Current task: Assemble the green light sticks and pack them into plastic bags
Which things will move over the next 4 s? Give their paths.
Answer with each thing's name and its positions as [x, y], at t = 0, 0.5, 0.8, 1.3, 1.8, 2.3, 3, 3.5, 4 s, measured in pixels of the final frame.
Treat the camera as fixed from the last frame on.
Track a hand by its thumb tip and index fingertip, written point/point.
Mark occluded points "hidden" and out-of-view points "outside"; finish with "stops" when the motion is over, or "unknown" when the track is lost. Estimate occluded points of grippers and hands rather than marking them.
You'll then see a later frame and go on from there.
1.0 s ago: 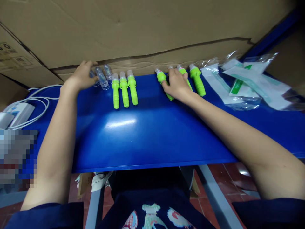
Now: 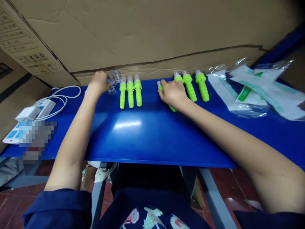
green light stick: [166, 96] [167, 107] [167, 108] [168, 105] [167, 104] [168, 101] [156, 92] [149, 97] [151, 97]
clear plastic cap: [111, 84] [109, 90] [109, 94] [108, 92] [107, 90] [97, 81] [137, 87] [134, 94] [135, 96]
left hand: [109, 85]/[109, 80] [110, 91]/[110, 84] [110, 91]/[110, 82] [111, 96]/[112, 86] [113, 98]/[110, 87] [108, 83]/[94, 71] [144, 85]/[140, 84] [143, 91]/[139, 91] [144, 99]/[142, 92]
right hand: [159, 91]/[160, 86] [160, 98]/[161, 90] [158, 99]/[161, 91] [160, 99]/[161, 93] [160, 100]/[160, 94] [162, 96]/[161, 88] [158, 96]/[148, 90] [149, 101]/[145, 92] [149, 100]/[153, 91]

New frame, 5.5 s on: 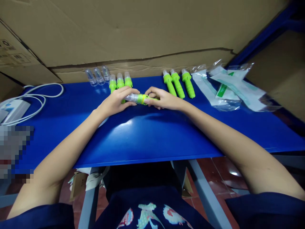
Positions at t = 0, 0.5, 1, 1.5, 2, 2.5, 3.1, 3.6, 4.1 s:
green light stick: [145, 100] [144, 95] [145, 97] [144, 94] [146, 98] [146, 95] [144, 94] [144, 95] [154, 96]
clear plastic cap: [132, 98] [128, 95] [128, 95] [128, 95] [132, 98] [131, 90] [128, 91] [129, 89] [141, 83]
left hand: [137, 105]/[138, 96] [136, 102]/[135, 92] [135, 102]/[134, 91] [139, 103]/[135, 90] [138, 105]/[138, 93] [136, 101]/[134, 80] [134, 96]/[132, 88] [135, 97]/[131, 77] [132, 93]/[130, 78]
right hand: [143, 103]/[147, 100] [147, 97]/[147, 96] [147, 101]/[148, 94] [150, 95]/[148, 94] [150, 97]/[150, 101] [145, 91]/[149, 102] [148, 99]/[147, 95] [145, 98]/[145, 99] [148, 91]/[151, 87]

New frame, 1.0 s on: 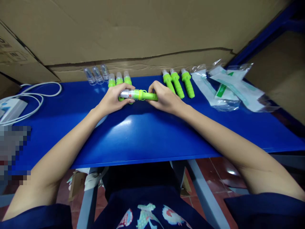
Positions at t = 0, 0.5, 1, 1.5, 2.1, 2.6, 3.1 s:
green light stick: [144, 96] [143, 93] [145, 97] [145, 95] [144, 93] [144, 94] [153, 95]
clear plastic cap: [127, 94] [127, 94] [131, 97] [130, 89] [127, 90] [128, 88] [140, 82]
left hand: [135, 101]/[133, 90] [139, 102]/[134, 89] [137, 104]/[137, 93] [135, 101]/[134, 79] [134, 95]/[131, 87] [134, 96]/[130, 76] [132, 92]/[129, 77]
right hand: [146, 100]/[147, 93] [149, 94]/[148, 93] [149, 96]/[150, 101] [144, 91]/[148, 102] [147, 99]/[146, 94] [144, 98]/[144, 99] [148, 90]/[150, 87]

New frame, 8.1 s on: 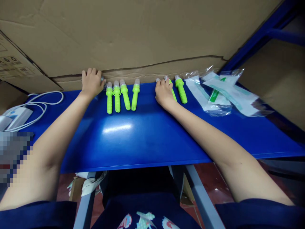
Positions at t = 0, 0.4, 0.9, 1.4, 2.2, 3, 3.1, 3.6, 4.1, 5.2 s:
green light stick: [158, 81] [158, 81] [158, 81] [158, 81] [154, 87] [153, 88] [153, 88] [149, 90] [143, 94] [150, 100]
clear plastic cap: [103, 81] [104, 88] [105, 96] [107, 101] [105, 103] [107, 102] [107, 100] [108, 95] [106, 94] [99, 91]
left hand: [108, 80]/[101, 75] [109, 78]/[99, 79] [105, 90]/[100, 87] [108, 96]/[105, 93] [108, 105]/[104, 99] [113, 101]/[106, 95] [115, 100]/[107, 94] [116, 99]/[109, 91] [112, 96]/[107, 92] [104, 90]/[100, 88]
right hand: [161, 91]/[160, 83] [159, 89]/[158, 84] [155, 87]/[156, 83] [155, 90]/[157, 83] [153, 92]/[153, 82] [152, 92]/[152, 85] [153, 92]/[152, 85] [149, 94]/[147, 86] [143, 97]/[140, 89] [143, 97]/[142, 89]

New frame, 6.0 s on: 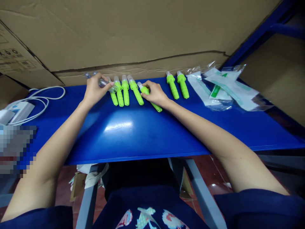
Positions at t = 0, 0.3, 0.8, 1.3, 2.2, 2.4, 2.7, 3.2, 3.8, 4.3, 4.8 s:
green light stick: [150, 97] [150, 96] [150, 97] [150, 98] [152, 98] [151, 99] [148, 100] [151, 98] [148, 92] [145, 94] [144, 93]
clear plastic cap: [108, 85] [111, 86] [115, 88] [137, 109] [136, 110] [137, 109] [136, 109] [131, 99] [124, 87] [127, 93] [126, 93]
left hand: [114, 83]/[108, 82] [117, 82]/[110, 83] [120, 79]/[113, 84] [142, 106]/[144, 103] [139, 103]/[140, 101] [140, 103]/[142, 97] [138, 104]/[139, 96] [132, 93]/[133, 92] [126, 80]/[125, 83] [134, 92]/[131, 89] [133, 94]/[130, 90]

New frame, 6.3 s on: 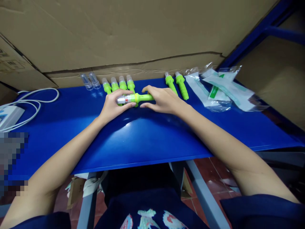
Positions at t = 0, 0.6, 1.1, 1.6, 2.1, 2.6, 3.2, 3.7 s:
green light stick: [142, 98] [142, 98] [142, 98] [143, 100] [144, 102] [145, 98] [149, 88] hidden
clear plastic cap: [125, 99] [126, 99] [124, 100] [126, 101] [129, 103] [125, 99] [128, 75] hidden
left hand: [138, 104]/[133, 94] [137, 104]/[133, 93] [138, 105]/[132, 94] [139, 107]/[134, 95] [141, 110]/[139, 97] [139, 105]/[133, 91] [129, 96]/[120, 74] [125, 94]/[122, 83]
right hand: [145, 101]/[143, 95] [144, 99]/[144, 98] [147, 101]/[145, 98] [146, 102]/[145, 101] [142, 105]/[150, 108] [144, 104]/[143, 100] [145, 87]/[150, 93] unknown

